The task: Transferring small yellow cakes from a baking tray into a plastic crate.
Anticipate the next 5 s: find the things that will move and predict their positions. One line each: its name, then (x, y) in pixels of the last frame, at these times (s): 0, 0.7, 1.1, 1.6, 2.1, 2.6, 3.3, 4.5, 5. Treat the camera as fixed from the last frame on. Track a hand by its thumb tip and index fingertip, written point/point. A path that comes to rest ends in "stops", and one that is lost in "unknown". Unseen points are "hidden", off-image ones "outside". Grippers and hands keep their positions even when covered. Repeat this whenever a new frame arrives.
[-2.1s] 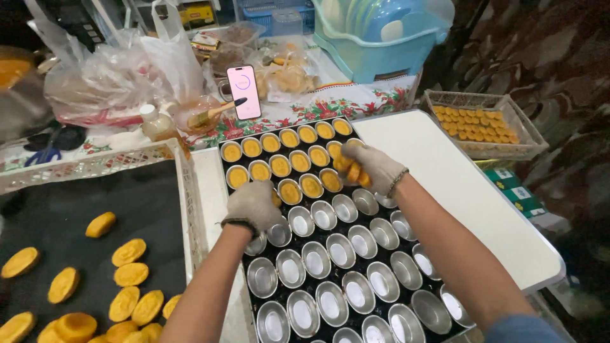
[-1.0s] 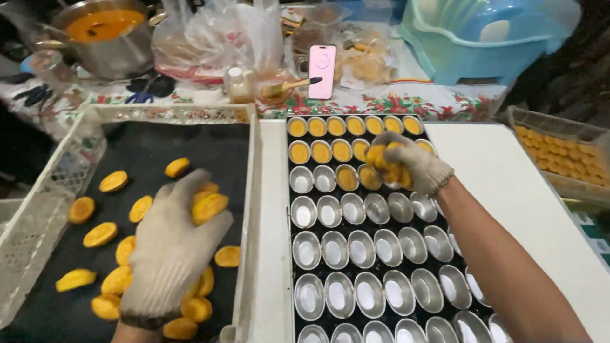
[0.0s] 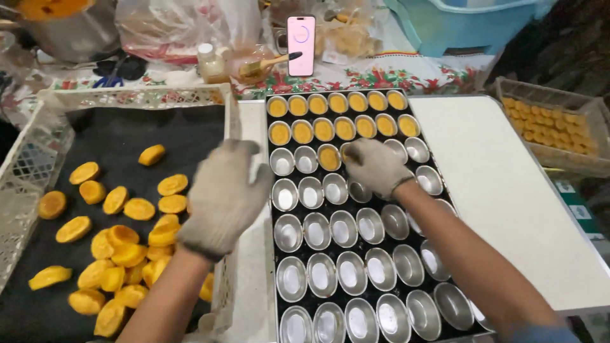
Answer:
handful of yellow cakes: hidden hidden (327, 125) (343, 119) (360, 112) (343, 121) (359, 119) (358, 115) (148, 159)
handful of yellow cakes: hidden hidden (317, 140) (307, 135) (298, 131) (289, 126) (314, 131) (273, 138) (171, 203)
left hand: (261, 171)/(256, 156) (345, 155)/(335, 158) (324, 150)/(319, 135) (286, 121)/(284, 125) (285, 121)/(284, 126) (290, 138)/(285, 121) (315, 130)/(311, 126) (289, 151)/(279, 130) (179, 211)/(165, 190)
right hand: (349, 160)/(346, 150) (353, 144)/(343, 133) (338, 134)/(331, 126) (321, 133)/(323, 131) (359, 94)/(360, 107) (335, 135)/(346, 132) (357, 134)/(361, 133) (351, 104)/(351, 97) (189, 127)/(201, 99)

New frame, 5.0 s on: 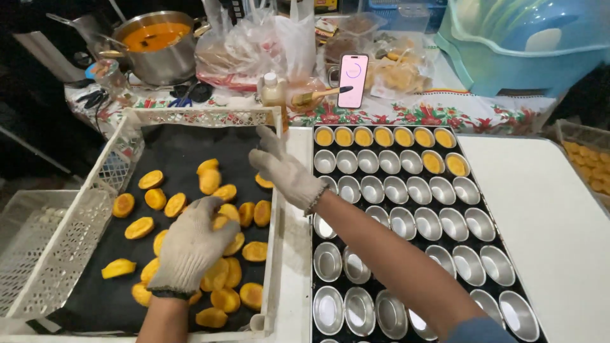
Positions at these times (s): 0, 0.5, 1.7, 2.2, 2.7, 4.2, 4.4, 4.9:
handful of yellow cakes: hidden hidden hidden hidden (461, 164) (377, 135) (375, 137) (390, 135)
left hand: (230, 227)/(220, 206) (302, 167)/(292, 157) (341, 137)/(329, 128) (356, 130)/(349, 135) (363, 131)/(350, 126) (373, 142)/(371, 136) (371, 141)/(369, 137) (375, 140)/(369, 141)
right hand: (252, 151)/(262, 126) (419, 170)/(429, 167) (459, 173)/(451, 163) (463, 173)/(461, 161) (469, 174)/(460, 166) (369, 137)/(369, 134) (375, 136)/(378, 135) (380, 133)/(384, 134)

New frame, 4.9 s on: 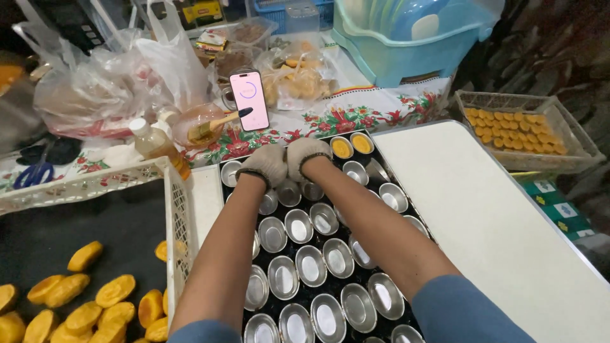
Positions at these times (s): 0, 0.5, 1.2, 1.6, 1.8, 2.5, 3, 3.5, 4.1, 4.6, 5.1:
handful of yellow cakes: (302, 155) (317, 149) (327, 152) (342, 153) (330, 151) (340, 142) (80, 289) hidden hidden hidden hidden
handful of yellow cakes: hidden (288, 148) (322, 152) (323, 151) (324, 151) (312, 145) (15, 318) hidden hidden hidden hidden
small oval yellow cake: (361, 144) (361, 144) (361, 144) (361, 144) (361, 144) (361, 144) (361, 144) (361, 144) (363, 144) (365, 144) outside
left hand: (289, 162)/(285, 161) (298, 156)/(287, 145) (327, 159)/(325, 151) (327, 156)/(322, 149) (332, 160)/(327, 151) (330, 148)/(319, 131) (52, 295)/(23, 272) (87, 244)/(58, 252) (353, 153)/(353, 150) (299, 224)/(296, 201) outside
right hand: (290, 156)/(297, 153) (320, 149)/(326, 150) (337, 154)/(339, 151) (344, 157)/(347, 151) (338, 153)/(341, 150) (335, 127)/(336, 122) (71, 304)/(50, 277) (169, 231)/(155, 210) (365, 144)/(362, 144) (364, 148)/(365, 134) outside

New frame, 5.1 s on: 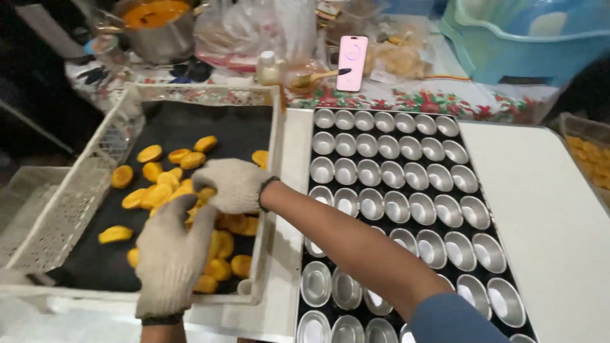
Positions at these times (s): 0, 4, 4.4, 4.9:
left hand: (209, 206)/(196, 199) outside outside outside
right hand: (201, 209)/(198, 194) outside outside unknown

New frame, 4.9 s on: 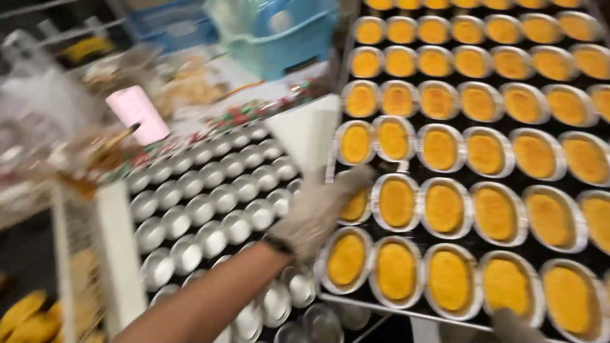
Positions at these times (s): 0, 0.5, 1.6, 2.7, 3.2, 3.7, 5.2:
white plastic crate with black liner: (43, 276) (43, 276) (43, 276) outside outside (241, 261) (146, 290)
baking tray full of yellow cakes: (472, 143) (189, 261) (146, 311) (151, 299) stops
left hand: (373, 168)/(375, 151) outside outside outside unknown

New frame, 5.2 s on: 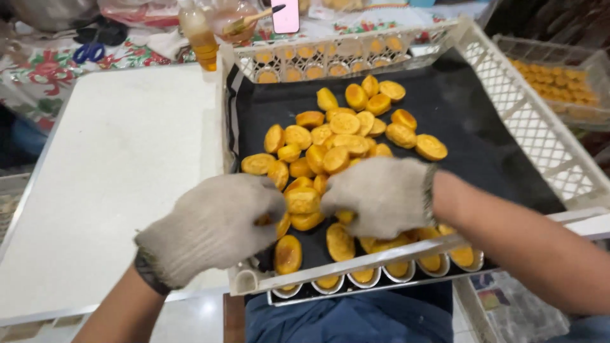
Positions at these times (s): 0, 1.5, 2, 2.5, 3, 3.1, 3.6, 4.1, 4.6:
small oval yellow cake: (340, 242) (323, 257) (331, 254) stops
small oval yellow cake: (288, 254) (292, 267) (296, 270) (292, 263) stops
small oval yellow cake: (302, 200) (302, 200) (302, 200) (300, 196) (305, 181) (310, 172) (333, 216) (311, 206) (327, 226)
small oval yellow cake: hidden hidden hidden hidden (288, 221) (289, 229) (292, 231) (296, 236) (304, 235)
left hand: (277, 231)/(269, 228) (289, 265)/(288, 255) (290, 260)/(282, 262) (284, 255)/(276, 259) (269, 224)/(277, 210) (262, 232)/(277, 220) (275, 230)/(288, 219) (276, 234)/(284, 234) (286, 222)/(294, 221)
right hand: (348, 226)/(335, 219) (334, 255)/(328, 244) (315, 232)/(307, 226) (321, 215)/(319, 217) (318, 182)/(299, 172) (323, 168)/(302, 156) (341, 211)/(312, 212) (310, 217)/(307, 199) (328, 225)/(318, 221)

